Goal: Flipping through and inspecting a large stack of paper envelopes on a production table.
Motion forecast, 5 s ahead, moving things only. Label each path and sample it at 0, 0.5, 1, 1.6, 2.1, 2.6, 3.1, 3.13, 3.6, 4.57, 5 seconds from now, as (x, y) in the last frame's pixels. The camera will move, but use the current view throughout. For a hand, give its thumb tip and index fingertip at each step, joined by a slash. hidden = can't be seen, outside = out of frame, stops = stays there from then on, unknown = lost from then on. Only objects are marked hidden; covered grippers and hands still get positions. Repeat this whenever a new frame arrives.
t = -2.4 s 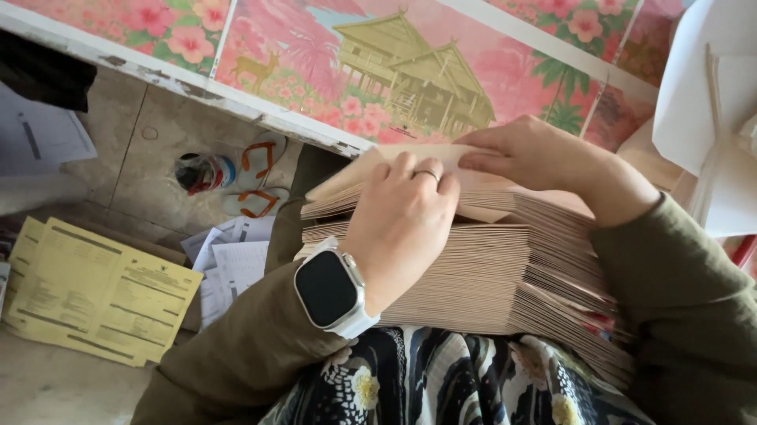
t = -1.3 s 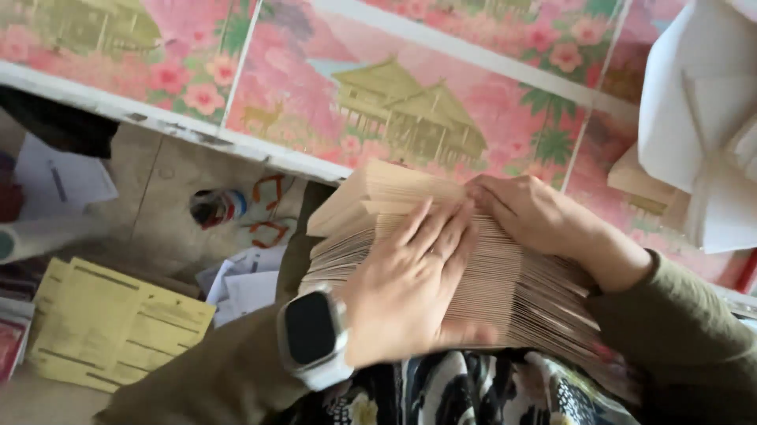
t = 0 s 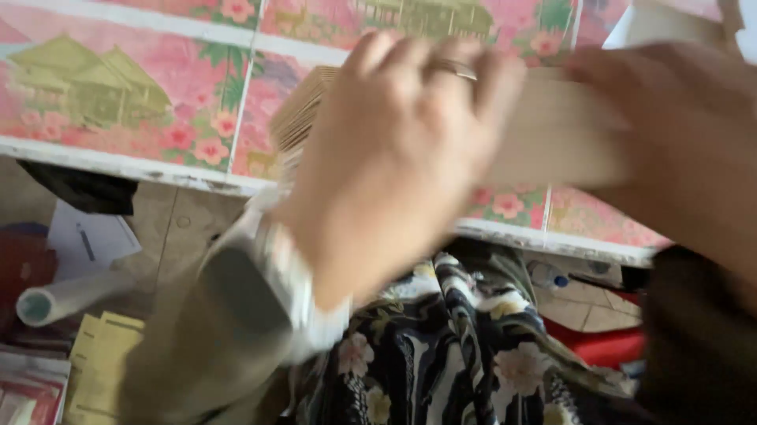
thick stack of unfolded paper envelopes: (503, 132) (512, 63) (493, 10) (408, 153) (437, 130) (453, 109) (426, 177) (420, 201) (408, 258) (420, 215) (412, 211)
left hand: (449, 118)/(475, 65) (450, 70)/(466, 10) (401, 62)/(377, 8) (377, 161)/(352, 173) (357, 134)/(330, 76) (383, 126)/(367, 91) (483, 169)/(469, 161) (505, 186)/(496, 194) (358, 304)/(327, 281) (361, 231)/(329, 238) (355, 247)/(319, 251)
right hand: (542, 151)/(546, 74) (499, 99)/(528, 15) (743, 73)/(727, 70) (460, 175)/(470, 169) (558, 129)/(532, 76) (562, 144)/(587, 112) (533, 194)/(562, 169) (539, 209)/(559, 184) (502, 288)/(536, 261) (470, 174)/(462, 161) (481, 221)/(481, 186)

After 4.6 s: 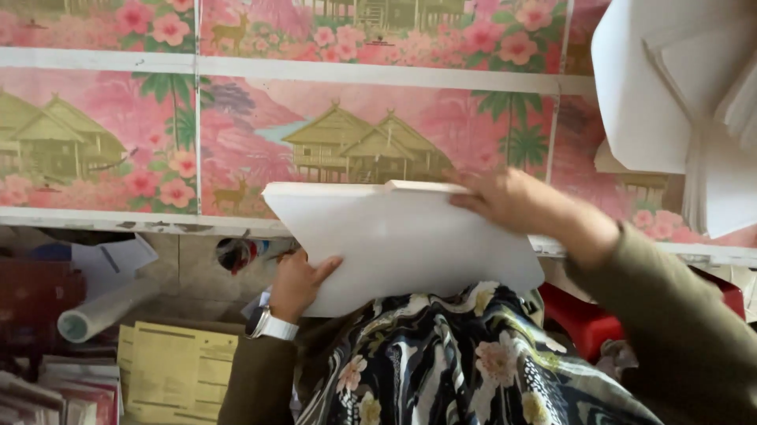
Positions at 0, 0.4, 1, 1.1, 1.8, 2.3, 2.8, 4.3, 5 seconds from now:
thick stack of unfolded paper envelopes: (402, 238) (389, 243) (395, 244) (395, 246) (385, 253) stops
left hand: (345, 257)/(316, 263) (338, 279)/(304, 284) (421, 232)/(424, 223) (421, 238)/(418, 237) (436, 272)/(421, 254) (431, 292)/(419, 302) (414, 298)/(420, 305) (420, 292)/(419, 301) (437, 305)/(421, 294)
right hand: (446, 200)/(438, 180) (457, 262)/(455, 222) (457, 236)/(441, 221) (451, 238)/(433, 229) (466, 264)/(444, 249) (459, 267)/(442, 244) (464, 268)/(448, 244) (455, 257)/(446, 240) (452, 262)/(446, 240)

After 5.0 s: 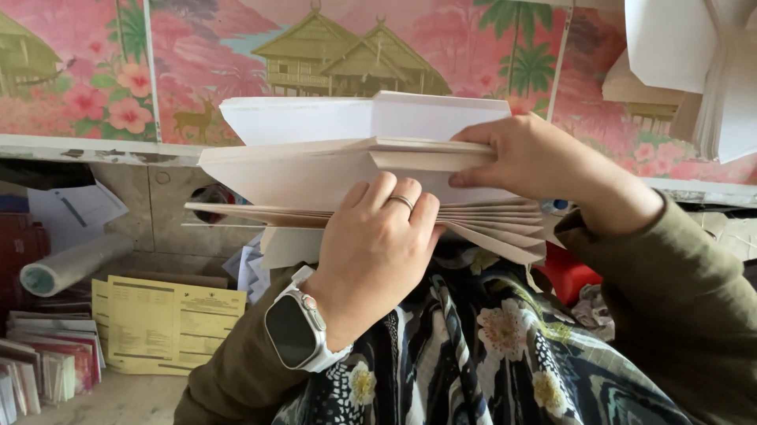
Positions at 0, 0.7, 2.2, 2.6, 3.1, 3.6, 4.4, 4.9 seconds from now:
left hand: (437, 225)/(421, 210) (433, 223)/(416, 187) (413, 206)/(417, 221) (417, 209)/(421, 194) (436, 235)/(420, 234) (441, 244)/(418, 199) (438, 236)/(421, 213) (433, 230)/(418, 179)
right hand: (453, 181)/(447, 161) (456, 181)/(440, 157) (465, 184)/(438, 159) (474, 196)/(431, 177) (461, 175)/(438, 166) (458, 167)/(442, 155) (460, 155)/(447, 139) (466, 183)/(448, 164)

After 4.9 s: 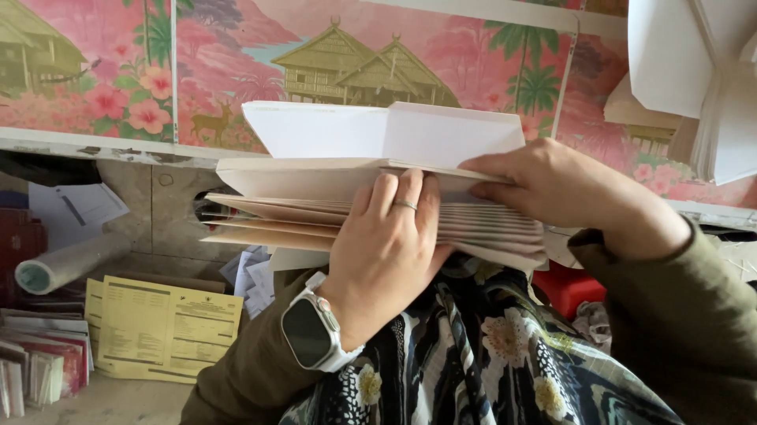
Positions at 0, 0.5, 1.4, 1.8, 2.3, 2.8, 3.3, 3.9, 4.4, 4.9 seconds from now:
thick stack of unfolded paper envelopes: (378, 183) (377, 185) (386, 189) (399, 188) (400, 191) (396, 190) (391, 185) (398, 184) stops
left hand: (442, 237)/(430, 186) (446, 253)/(427, 223) (451, 241)/(439, 233) (445, 255)/(440, 205) (445, 256)/(469, 190) (447, 257)/(437, 225) (445, 254)/(443, 213) (443, 254)/(442, 190) (445, 255)/(448, 178) (446, 256)/(442, 193)
right hand: (475, 193)/(457, 175) (464, 186)/(459, 184) (469, 190)/(451, 170) (478, 196)/(471, 201) (476, 193)/(456, 189) (472, 187)/(474, 196) (471, 173)/(460, 153) (478, 185)/(466, 178) (483, 198)/(459, 190) (483, 195)/(468, 196)

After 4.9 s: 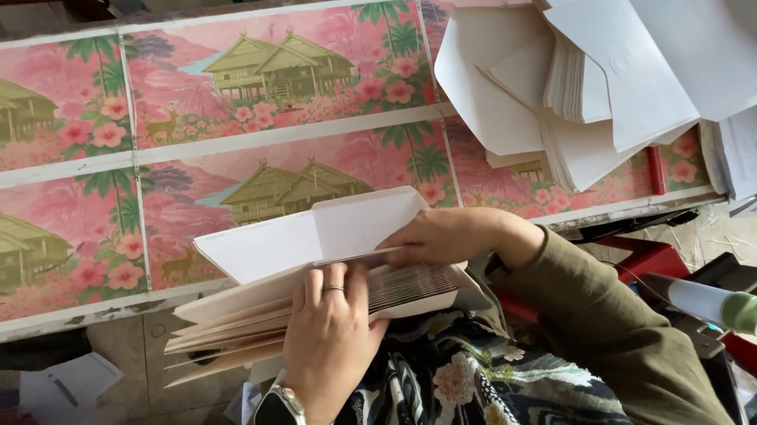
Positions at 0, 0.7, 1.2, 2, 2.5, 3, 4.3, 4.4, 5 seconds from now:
thick stack of unfolded paper envelopes: (325, 274) (311, 279) (305, 284) (308, 284) (310, 293) (309, 295) stops
left hand: (384, 319)/(357, 268) (382, 314)/(353, 279) (373, 317)/(346, 268) (360, 311)/(354, 292) (378, 297)/(366, 319) (370, 293)/(359, 303) (377, 292)/(358, 290) (375, 290)/(351, 274) (370, 290)/(349, 275)
right hand: (389, 259)/(384, 263) (381, 259)/(370, 249) (390, 267)/(378, 260) (383, 261)/(373, 246) (380, 249)/(385, 240) (379, 238)/(379, 241) (384, 259)/(377, 255) (387, 261)/(373, 250) (384, 260)/(377, 263)

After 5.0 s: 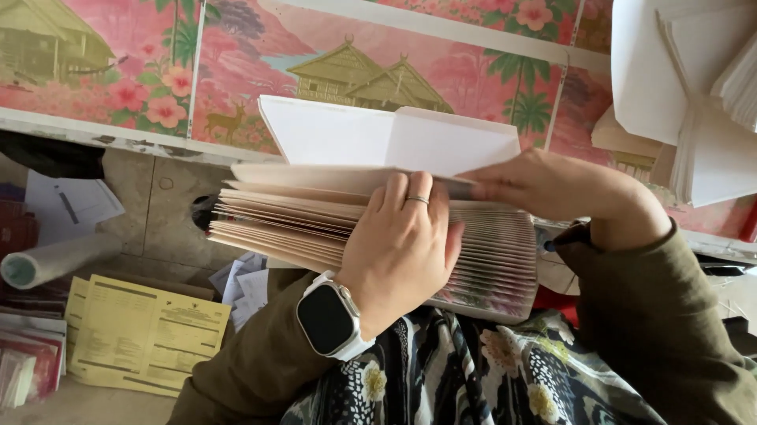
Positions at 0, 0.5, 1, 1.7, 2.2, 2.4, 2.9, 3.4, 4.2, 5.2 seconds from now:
thick stack of unfolded paper envelopes: (376, 207) (382, 203) (405, 207) (404, 204) (412, 204) (423, 206) (429, 209) (464, 200) (492, 187) hidden
left hand: (459, 222)/(436, 197) (468, 231)/(447, 227) (470, 232)/(443, 228) (467, 236)/(448, 213) (469, 233)/(453, 214) (469, 228)/(453, 185) (467, 222)/(462, 180) (446, 174)/(437, 171) (481, 161)/(466, 158) unknown
right hand: (472, 196)/(454, 196) (477, 191)/(465, 198) (481, 197)/(472, 205) (466, 193)/(457, 173) (469, 188)/(463, 172) (478, 202)/(459, 195) (480, 201)/(470, 197) outside unknown

